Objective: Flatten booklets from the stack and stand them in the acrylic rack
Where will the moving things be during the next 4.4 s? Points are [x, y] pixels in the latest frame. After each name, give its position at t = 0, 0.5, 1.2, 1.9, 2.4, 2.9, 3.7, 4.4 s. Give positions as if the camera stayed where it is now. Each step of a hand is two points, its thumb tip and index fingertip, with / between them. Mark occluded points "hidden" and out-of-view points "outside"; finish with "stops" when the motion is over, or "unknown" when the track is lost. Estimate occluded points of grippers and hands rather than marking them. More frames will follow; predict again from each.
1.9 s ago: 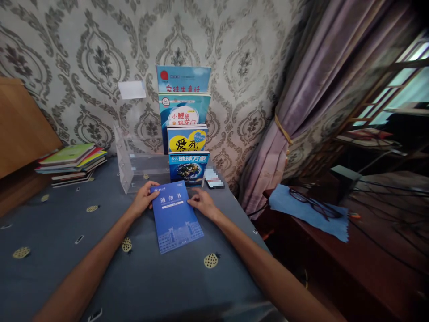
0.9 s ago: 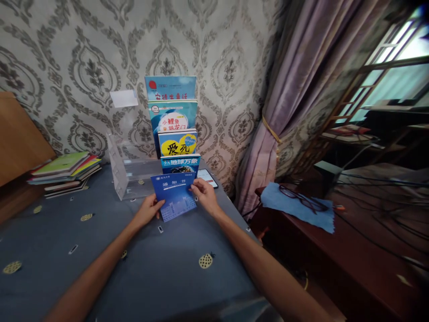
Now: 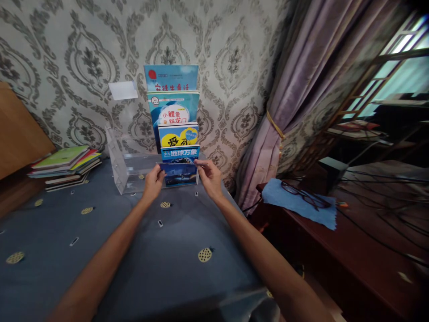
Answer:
right hand: [197, 165]/[195, 164] [197, 168]/[196, 169] [197, 168]/[197, 163] [197, 168]/[194, 163] [197, 169]/[195, 164] [198, 170]/[196, 164] [197, 175]/[196, 168] [197, 175]/[195, 169]

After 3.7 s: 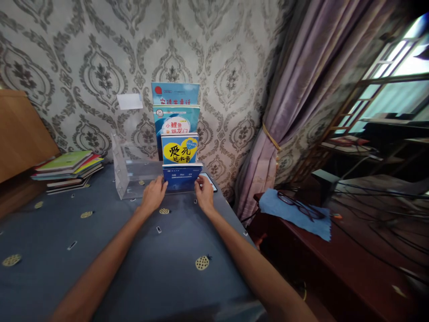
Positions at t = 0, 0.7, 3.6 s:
left hand: [165, 182]/[164, 180] [166, 181]/[166, 180] [70, 164]/[70, 165]
right hand: [196, 182]/[196, 176] [196, 182]/[195, 176] [170, 201]/[171, 209]

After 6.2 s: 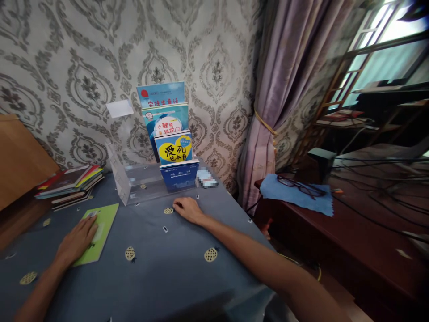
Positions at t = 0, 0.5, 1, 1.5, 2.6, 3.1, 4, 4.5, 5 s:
green booklet with girl on cover: [92, 233] [100, 247] [118, 254] [122, 255] [175, 242] [184, 238] stops
left hand: [94, 227]/[95, 217] [104, 241]/[107, 228] [112, 238]/[113, 228] [116, 236]/[118, 226] [165, 221]/[166, 211] [173, 218]/[173, 207] [172, 219]/[173, 209] [172, 218]/[174, 209] [179, 214]/[181, 205]
right hand: [174, 205]/[172, 208] [175, 205]/[173, 208] [175, 206]/[173, 208] [175, 206]/[173, 209] [177, 203]/[177, 206] [175, 209]/[173, 210] [186, 208]/[183, 205] [183, 211]/[179, 206] [183, 211]/[180, 205]

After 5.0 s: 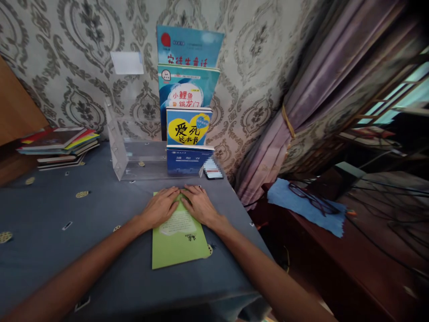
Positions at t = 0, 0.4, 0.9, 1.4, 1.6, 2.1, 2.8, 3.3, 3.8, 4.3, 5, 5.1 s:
left hand: [177, 201]/[181, 192] [178, 201]/[181, 191] [179, 199]/[183, 190] [179, 200]/[184, 190] [179, 200]/[183, 190] [178, 200]/[187, 191] [180, 196]/[188, 190] stops
right hand: [183, 199]/[179, 191] [183, 198]/[181, 192] [185, 196]/[180, 192] [186, 196]/[181, 191] [187, 197]/[181, 191] [187, 197]/[182, 189] [192, 200]/[183, 194] [194, 208]/[187, 201] [201, 222]/[192, 211] [213, 248]/[200, 234] [218, 256]/[204, 239] [218, 256]/[203, 239]

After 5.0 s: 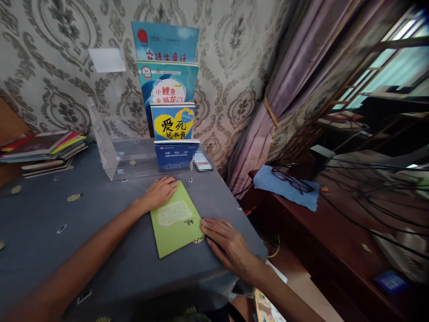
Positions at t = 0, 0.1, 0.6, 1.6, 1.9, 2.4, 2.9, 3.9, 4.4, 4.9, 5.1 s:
green booklet with girl on cover: [174, 216] [174, 216] [174, 215] [167, 209] [164, 205] [164, 204] [166, 204] [167, 206] [164, 234] [147, 246] [155, 209]
left hand: [176, 188]/[180, 183] [173, 189]/[177, 184] [152, 199]/[158, 189] [147, 205]/[150, 190] [146, 208]/[150, 194] [145, 249]/[158, 232] [184, 250]/[189, 231] [191, 244]/[200, 228] [187, 276]/[197, 260] [150, 277]/[159, 264] [154, 190]/[142, 190]
right hand: [209, 238]/[195, 225] [209, 238]/[194, 225] [208, 238]/[195, 226] [192, 232]/[183, 226] [189, 227]/[182, 222] [189, 228]/[183, 221] [191, 228]/[182, 221] [174, 182]/[170, 177] [175, 206]/[170, 196] [188, 242]/[176, 228] [177, 235]/[174, 234]

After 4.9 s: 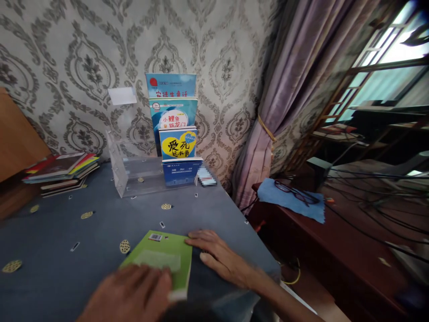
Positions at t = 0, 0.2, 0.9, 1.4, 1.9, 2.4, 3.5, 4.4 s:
green booklet with girl on cover: [158, 260] [165, 222] [167, 227] [168, 227] [168, 228] [168, 227] stops
left hand: [164, 289]/[172, 278] [166, 204]/[154, 205] [156, 211]/[159, 205] [152, 215]/[157, 206] [153, 213]/[157, 205] [165, 215]/[168, 204] [156, 213]/[156, 203] [156, 213]/[156, 203]
right hand: [197, 257]/[184, 243] [186, 249]/[183, 249] [192, 232]/[196, 245] [149, 220]/[149, 204] [166, 212]/[167, 198] [171, 209]/[170, 199] [182, 209]/[172, 205] [196, 266]/[181, 249]

